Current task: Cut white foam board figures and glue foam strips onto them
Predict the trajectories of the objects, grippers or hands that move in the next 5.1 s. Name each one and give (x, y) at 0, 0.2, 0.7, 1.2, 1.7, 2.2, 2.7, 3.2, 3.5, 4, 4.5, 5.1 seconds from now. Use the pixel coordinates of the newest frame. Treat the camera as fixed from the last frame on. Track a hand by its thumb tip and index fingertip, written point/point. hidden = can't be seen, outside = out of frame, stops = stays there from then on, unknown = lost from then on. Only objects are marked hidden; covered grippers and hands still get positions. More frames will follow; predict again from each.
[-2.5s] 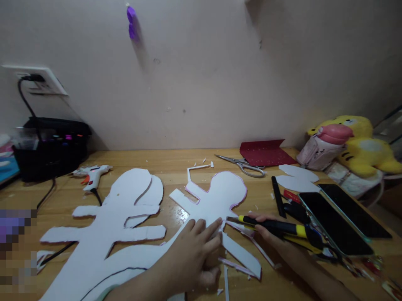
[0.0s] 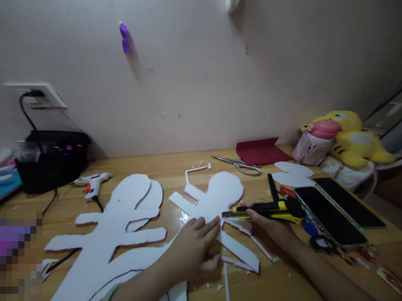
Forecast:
yellow and black utility knife: (266, 210) (266, 210) (265, 209) (264, 212) (269, 208) (267, 204) (263, 202) (268, 201) (245, 191) (224, 190) stops
left hand: (213, 256)/(221, 227) (214, 256)/(221, 228) (213, 256)/(220, 227) (215, 256)/(221, 227) (220, 230)/(218, 231) (219, 223)/(223, 223) (221, 223)/(224, 221) (219, 229)/(221, 216) (216, 241)/(213, 205) (219, 242)/(214, 203) stops
right hand: (246, 210)/(247, 208) (247, 209)/(246, 208) (248, 208)/(246, 208) (245, 213)/(244, 212) (254, 201)/(254, 201) (259, 196)/(261, 198) (257, 195)/(259, 196) (265, 194)/(266, 192) (243, 180)/(248, 182) (217, 183)/(227, 181) (220, 184)/(226, 180) (217, 185)/(224, 182)

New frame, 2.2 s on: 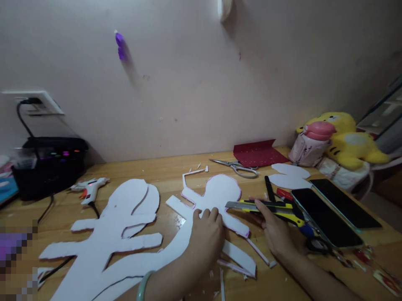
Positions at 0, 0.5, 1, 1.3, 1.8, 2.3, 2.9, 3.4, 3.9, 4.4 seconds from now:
yellow and black utility knife: (261, 207) (258, 204) (263, 203) (239, 194) (219, 193) (220, 193) (219, 192) (218, 192) (221, 193) (223, 190)
left hand: (216, 227)/(220, 226) (217, 227)/(221, 224) (215, 232)/(218, 219) (212, 245)/(209, 208) (216, 246)/(210, 207) stops
right hand: (254, 199)/(257, 200) (252, 197)/(255, 198) (260, 197)/(261, 194) (237, 183)/(242, 185) (212, 187)/(222, 184) (215, 187)/(222, 183) (213, 189)/(219, 185) (212, 188)/(216, 184) (214, 188)/(221, 186) (217, 185)/(225, 184)

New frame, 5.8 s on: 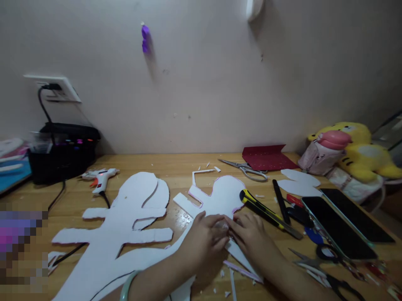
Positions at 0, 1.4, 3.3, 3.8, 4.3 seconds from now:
yellow and black utility knife: (267, 212) (262, 211) hidden (223, 212) (209, 218)
white foam figure with pink outline: (206, 226) (206, 226) (140, 194) (78, 191) (76, 212)
left hand: (225, 237)/(231, 233) (223, 248)/(221, 210) (167, 167)/(175, 161) (120, 146)/(134, 137) (126, 162)/(139, 151)
right hand: (233, 231)/(224, 222) (254, 232)/(256, 242) (223, 292)/(218, 286) (204, 226)/(205, 225) (189, 234)/(191, 232)

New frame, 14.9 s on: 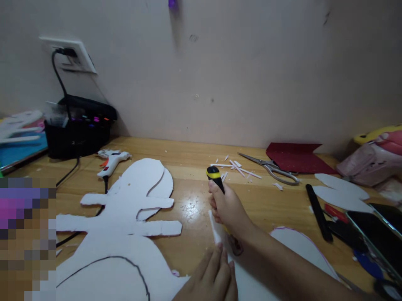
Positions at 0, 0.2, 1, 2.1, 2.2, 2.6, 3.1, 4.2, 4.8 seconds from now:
yellow and black utility knife: (218, 189) (216, 190) (213, 190) (209, 179) (209, 178) (208, 162) (224, 201) (245, 178) (285, 210)
white foam figure with pink outline: (245, 276) (246, 279) (247, 284) (248, 281) (249, 280) (245, 274) (247, 276) stops
thin white foam strip: hidden hidden hidden (223, 218) (223, 218) hidden hidden (234, 205) hidden
left hand: (226, 282)/(232, 264) (228, 283)/(232, 265) (230, 292)/(232, 266) (227, 289)/(231, 267) (225, 288)/(230, 267) (225, 282)/(227, 261) (234, 288)/(232, 264) (233, 290)/(231, 267) (230, 284)/(231, 267)

